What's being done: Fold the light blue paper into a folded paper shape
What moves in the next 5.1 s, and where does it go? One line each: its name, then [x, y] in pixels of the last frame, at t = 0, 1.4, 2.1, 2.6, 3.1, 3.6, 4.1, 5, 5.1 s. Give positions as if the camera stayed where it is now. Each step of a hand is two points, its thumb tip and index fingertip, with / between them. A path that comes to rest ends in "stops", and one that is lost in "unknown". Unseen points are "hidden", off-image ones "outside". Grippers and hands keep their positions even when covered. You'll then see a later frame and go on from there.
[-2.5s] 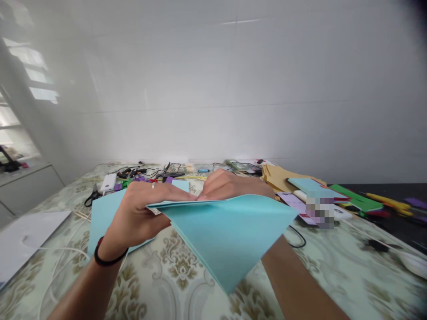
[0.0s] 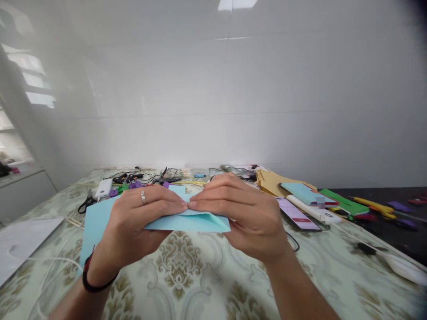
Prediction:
folded light blue paper: [190, 220] [186, 210] [193, 252] [185, 237] [193, 224] [195, 227] [190, 226] [191, 236] [190, 233]
left hand: [182, 212]/[188, 212] [176, 206]/[180, 208] [199, 224]/[201, 240] [183, 201]/[189, 207] [185, 198]/[190, 203] [189, 199]/[199, 195] [186, 192]/[199, 195] [192, 200]/[188, 205] [191, 200]/[190, 204]
right hand: [206, 207]/[187, 212] [205, 204]/[202, 207] [197, 221]/[196, 208] [193, 211]/[190, 188] [193, 198]/[193, 204] [194, 195]/[191, 203] [201, 191]/[193, 198] [192, 195]/[191, 202] [190, 197]/[191, 202]

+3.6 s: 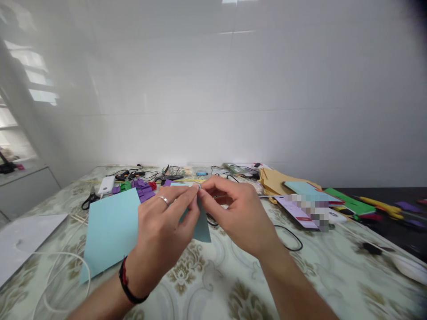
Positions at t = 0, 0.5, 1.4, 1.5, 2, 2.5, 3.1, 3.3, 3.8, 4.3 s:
folded light blue paper: [200, 224] [195, 223] [196, 232] [195, 229] [197, 228] [192, 223] [195, 225] [196, 233] [200, 300] [202, 315]
left hand: [194, 196]/[204, 192] [191, 188]/[204, 191] [196, 197]/[193, 201] [196, 197]/[194, 201] [197, 200]/[197, 205] [196, 201]/[195, 206] [195, 200]/[196, 208] [181, 219]/[186, 221] [165, 297]/[175, 262] outside/[200, 311]
right hand: [199, 191]/[195, 199] [206, 187]/[198, 194] [197, 191]/[196, 199] [195, 193]/[195, 198] [197, 190]/[197, 198] [199, 190]/[199, 194] [200, 193]/[201, 198] [214, 207]/[217, 212] [243, 310]/[235, 317] outside

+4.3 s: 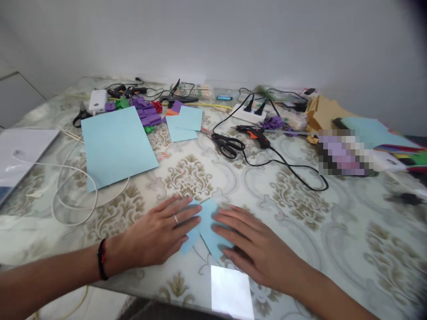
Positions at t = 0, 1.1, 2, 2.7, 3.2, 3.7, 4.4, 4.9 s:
folded light blue paper: [204, 225] [195, 220] [200, 223] [207, 209] [207, 202] [208, 207] [216, 239] [214, 241]
left hand: [183, 236]/[202, 223] [189, 309]/[197, 243] [182, 225]/[186, 195] [196, 207]/[192, 187] [197, 206]/[193, 176] [191, 210]/[185, 207] [197, 232]/[217, 232] [199, 232]/[220, 224]
right hand: [225, 247]/[212, 232] [213, 266]/[196, 231] [220, 228]/[210, 206] [226, 201]/[222, 192] [225, 207]/[219, 204] [228, 217]/[235, 215] [222, 230]/[217, 234] [228, 225]/[221, 229]

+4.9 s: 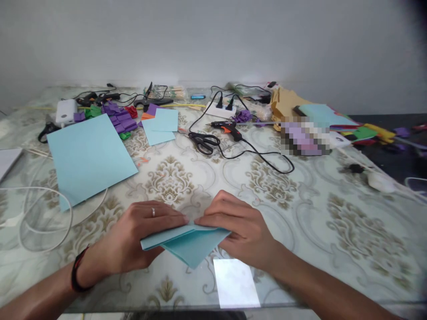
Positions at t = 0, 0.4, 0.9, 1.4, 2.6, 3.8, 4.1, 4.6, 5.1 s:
folded light blue paper: [189, 240] [189, 259] [189, 250] [189, 251] [185, 243] [187, 208] [189, 219] [186, 254] [174, 262]
left hand: [174, 234]/[194, 222] [169, 266]/[192, 232] [170, 258]/[190, 232] [162, 264]/[191, 231] [163, 233]/[184, 210] [144, 225]/[194, 204] [165, 233]/[200, 210] [176, 217]/[181, 233] [178, 224]/[176, 235]
right hand: [203, 222]/[196, 227] [206, 236]/[194, 233] [211, 241]/[199, 236] [217, 247]/[200, 237] [220, 226]/[220, 219] [205, 196]/[203, 192] [208, 195]/[209, 207] [187, 221]/[195, 221] [182, 220]/[185, 229]

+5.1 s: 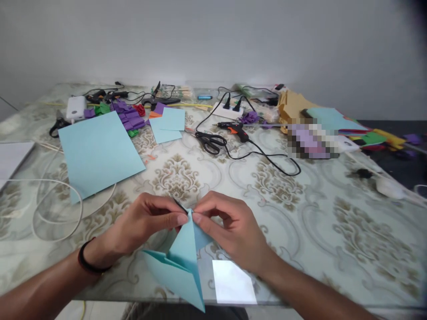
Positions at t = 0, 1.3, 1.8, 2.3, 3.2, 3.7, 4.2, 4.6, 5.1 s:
folded light blue paper: [185, 253] [177, 252] [187, 192] [188, 171] [200, 144] [188, 163] [193, 170] [196, 166] [215, 153]
left hand: [189, 218]/[186, 229] [182, 220]/[184, 229] [176, 189]/[173, 203] [172, 169]/[176, 173] [192, 98]/[194, 109] [197, 109]/[193, 123] [206, 128]/[208, 143] [204, 136]/[200, 150] [203, 144]/[203, 154]
right hand: [193, 214]/[195, 223] [189, 219]/[184, 220] [211, 187]/[203, 201] [225, 162]/[222, 181] [267, 65]/[256, 43] [213, 129]/[223, 151] [213, 122]/[213, 136] [229, 106]/[229, 127] [275, 72]/[271, 100]

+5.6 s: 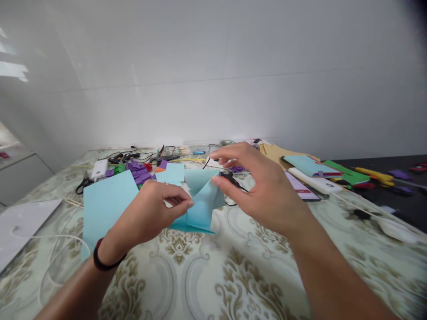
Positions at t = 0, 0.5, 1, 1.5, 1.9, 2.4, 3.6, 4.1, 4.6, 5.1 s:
folded light blue paper: [197, 204] [184, 216] [187, 208] [190, 209] [190, 212] [192, 216] [191, 214] [196, 219] [191, 212] [193, 217]
left hand: [192, 203]/[192, 211] [187, 201]/[192, 208] [188, 203]/[193, 210] [186, 204]/[193, 211] [186, 205]/[194, 211] [187, 209]/[191, 219] [180, 205]/[185, 211] [174, 212]/[182, 221] [192, 203]/[195, 198] [184, 210]/[182, 213]
right hand: [216, 176]/[208, 168] [199, 195]/[198, 204] [198, 198]/[199, 207] [205, 201]/[210, 211] [199, 203]/[199, 209] [207, 209]/[215, 218] [221, 198]/[228, 208] [221, 197]/[225, 205] [217, 197]/[220, 207] [225, 195]/[229, 206]

